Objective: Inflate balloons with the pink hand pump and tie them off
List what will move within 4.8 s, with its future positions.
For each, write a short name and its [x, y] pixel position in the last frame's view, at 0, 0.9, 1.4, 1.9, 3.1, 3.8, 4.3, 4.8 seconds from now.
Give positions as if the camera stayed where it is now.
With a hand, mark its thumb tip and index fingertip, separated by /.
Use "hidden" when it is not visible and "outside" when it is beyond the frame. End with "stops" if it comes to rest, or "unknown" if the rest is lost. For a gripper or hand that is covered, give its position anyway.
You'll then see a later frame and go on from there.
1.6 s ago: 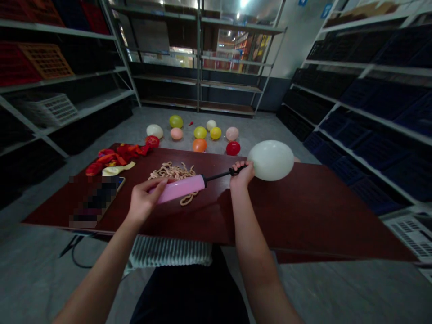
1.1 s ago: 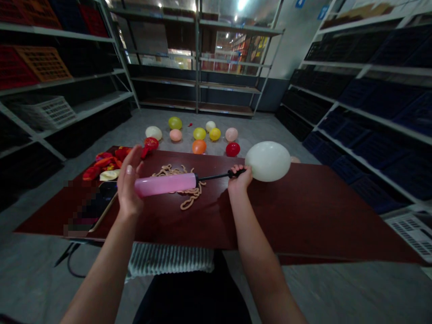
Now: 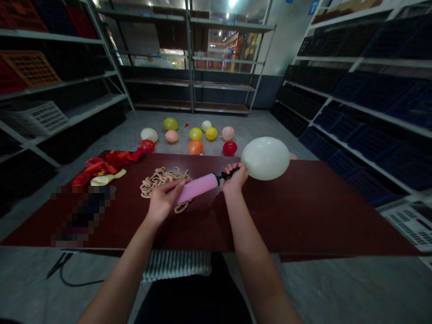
pink hand pump: [198, 187] [172, 184] [201, 179] [197, 190] [207, 181] [203, 192] [184, 227] [169, 214]
white balloon: [265, 158] [264, 162] [263, 159] [260, 157] [268, 159] [238, 144] [232, 127] [217, 119]
left hand: [186, 183]/[189, 181] [136, 170]/[132, 146] [188, 173]/[173, 149] [185, 193]/[189, 184] [194, 171]/[204, 175] [202, 209]/[198, 193] [184, 245]/[189, 235] [175, 235]/[173, 212]
right hand: [241, 163]/[239, 167] [240, 163]/[238, 167] [241, 162]/[238, 167] [240, 162]/[239, 166] [246, 163]/[242, 167] [221, 156]/[219, 166] [219, 140]/[221, 144] unknown

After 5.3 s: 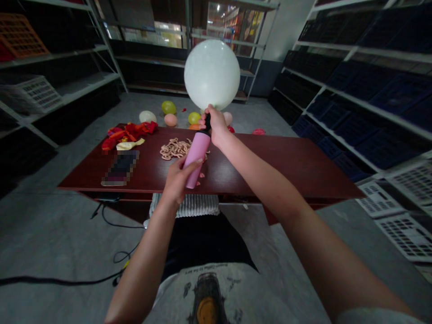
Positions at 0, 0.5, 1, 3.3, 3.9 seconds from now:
pink hand pump: [197, 156] [205, 157] [203, 156] [200, 146] [197, 148]
white balloon: [212, 75] [222, 86] [255, 81] [213, 74] [211, 77]
left hand: [204, 160]/[202, 158] [208, 158]/[211, 157] [192, 154]/[212, 152] [208, 153]/[197, 142] [198, 150]/[201, 152]
right hand: [208, 104]/[208, 111] [215, 102]/[216, 107] [235, 97]/[238, 95] [207, 94]/[210, 104] [204, 102]/[207, 104]

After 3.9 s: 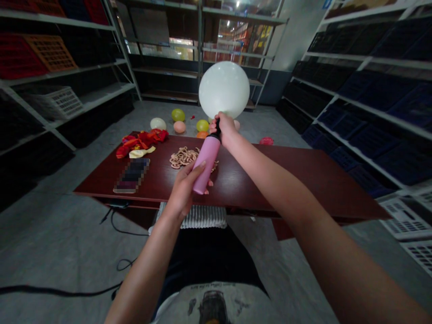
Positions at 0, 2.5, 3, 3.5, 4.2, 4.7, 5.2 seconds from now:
pink hand pump: [207, 159] [215, 165] [215, 167] [213, 157] [213, 154] [218, 130] [217, 150]
white balloon: [224, 91] [263, 81] [264, 84] [272, 87] [283, 92] [274, 101] [258, 97]
left hand: [210, 163]/[212, 164] [218, 180]/[209, 159] [221, 174]/[216, 162] [211, 158]/[216, 158] [213, 156]/[215, 151] [212, 146]/[216, 120] [211, 135]/[212, 143]
right hand: [216, 114]/[219, 116] [241, 101]/[244, 103] [242, 104]/[245, 106] unknown

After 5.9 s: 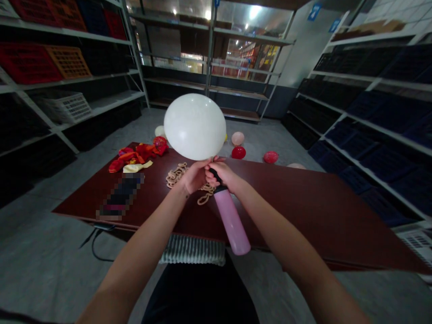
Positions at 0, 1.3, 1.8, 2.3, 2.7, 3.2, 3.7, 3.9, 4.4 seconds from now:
pink hand pump: [230, 217] [225, 177] [207, 167] [218, 169] [222, 169] [220, 171] [218, 171] [209, 168] [216, 170]
white balloon: [195, 127] [303, 150] [303, 163] [281, 154] [293, 150] [297, 159] [306, 167] [312, 170] [293, 164]
left hand: [214, 158]/[210, 168] [220, 182]/[224, 171] [184, 151]/[196, 158] [212, 165]/[208, 160] [213, 166]/[212, 165] [212, 170]/[210, 165] [210, 168]/[209, 164] [201, 164]/[200, 161] [205, 162]/[202, 165]
right hand: [203, 164]/[207, 168] [278, 160]/[277, 161] [272, 162]/[267, 164] [255, 156]/[250, 163] [256, 158]/[258, 161] [275, 166]/[275, 170] [274, 164]/[275, 170] [279, 164]/[279, 171] [263, 161]/[263, 169]

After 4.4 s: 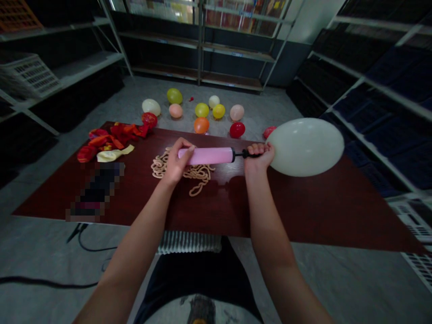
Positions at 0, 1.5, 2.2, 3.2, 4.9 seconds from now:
pink hand pump: [210, 156] [209, 154] [218, 156] [200, 153] [204, 153]
white balloon: [305, 147] [326, 154] [302, 145] [309, 151] [305, 149]
left hand: [195, 147]/[192, 150] [198, 151]/[192, 150] [207, 157]/[201, 152] [168, 143]/[152, 125] [181, 143]/[158, 118]
right hand: [267, 142]/[267, 152] [277, 141]/[276, 150] [263, 142]/[263, 149] [263, 146]/[262, 152] [258, 145]/[258, 153]

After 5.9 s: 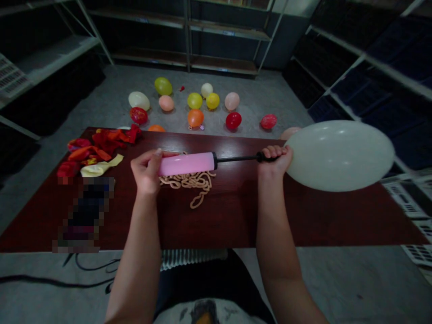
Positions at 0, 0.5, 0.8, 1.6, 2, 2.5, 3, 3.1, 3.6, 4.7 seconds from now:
pink hand pump: [191, 163] [207, 166] [210, 165] [196, 163] [207, 166] [210, 164] [226, 169] stops
white balloon: [339, 156] [304, 145] [310, 149] [338, 153] [307, 146] [319, 148] [348, 155] [336, 150] [318, 142] [327, 129]
left hand: [161, 150]/[172, 156] [178, 155]/[191, 161] [185, 154]/[196, 160] [169, 151]/[183, 144] [183, 154]/[194, 147] [185, 151]/[194, 158] [221, 184]/[218, 162] [221, 183]/[219, 162] [218, 180]/[216, 160] [219, 177]/[219, 159]
right hand: [285, 145]/[284, 154] [255, 147]/[255, 157] [257, 146]/[257, 155] [278, 148]/[278, 156] [250, 151]/[252, 159] [260, 148]/[262, 155] [286, 145]/[285, 153] [276, 144]/[275, 153] [264, 144]/[265, 152] [273, 140]/[272, 152]

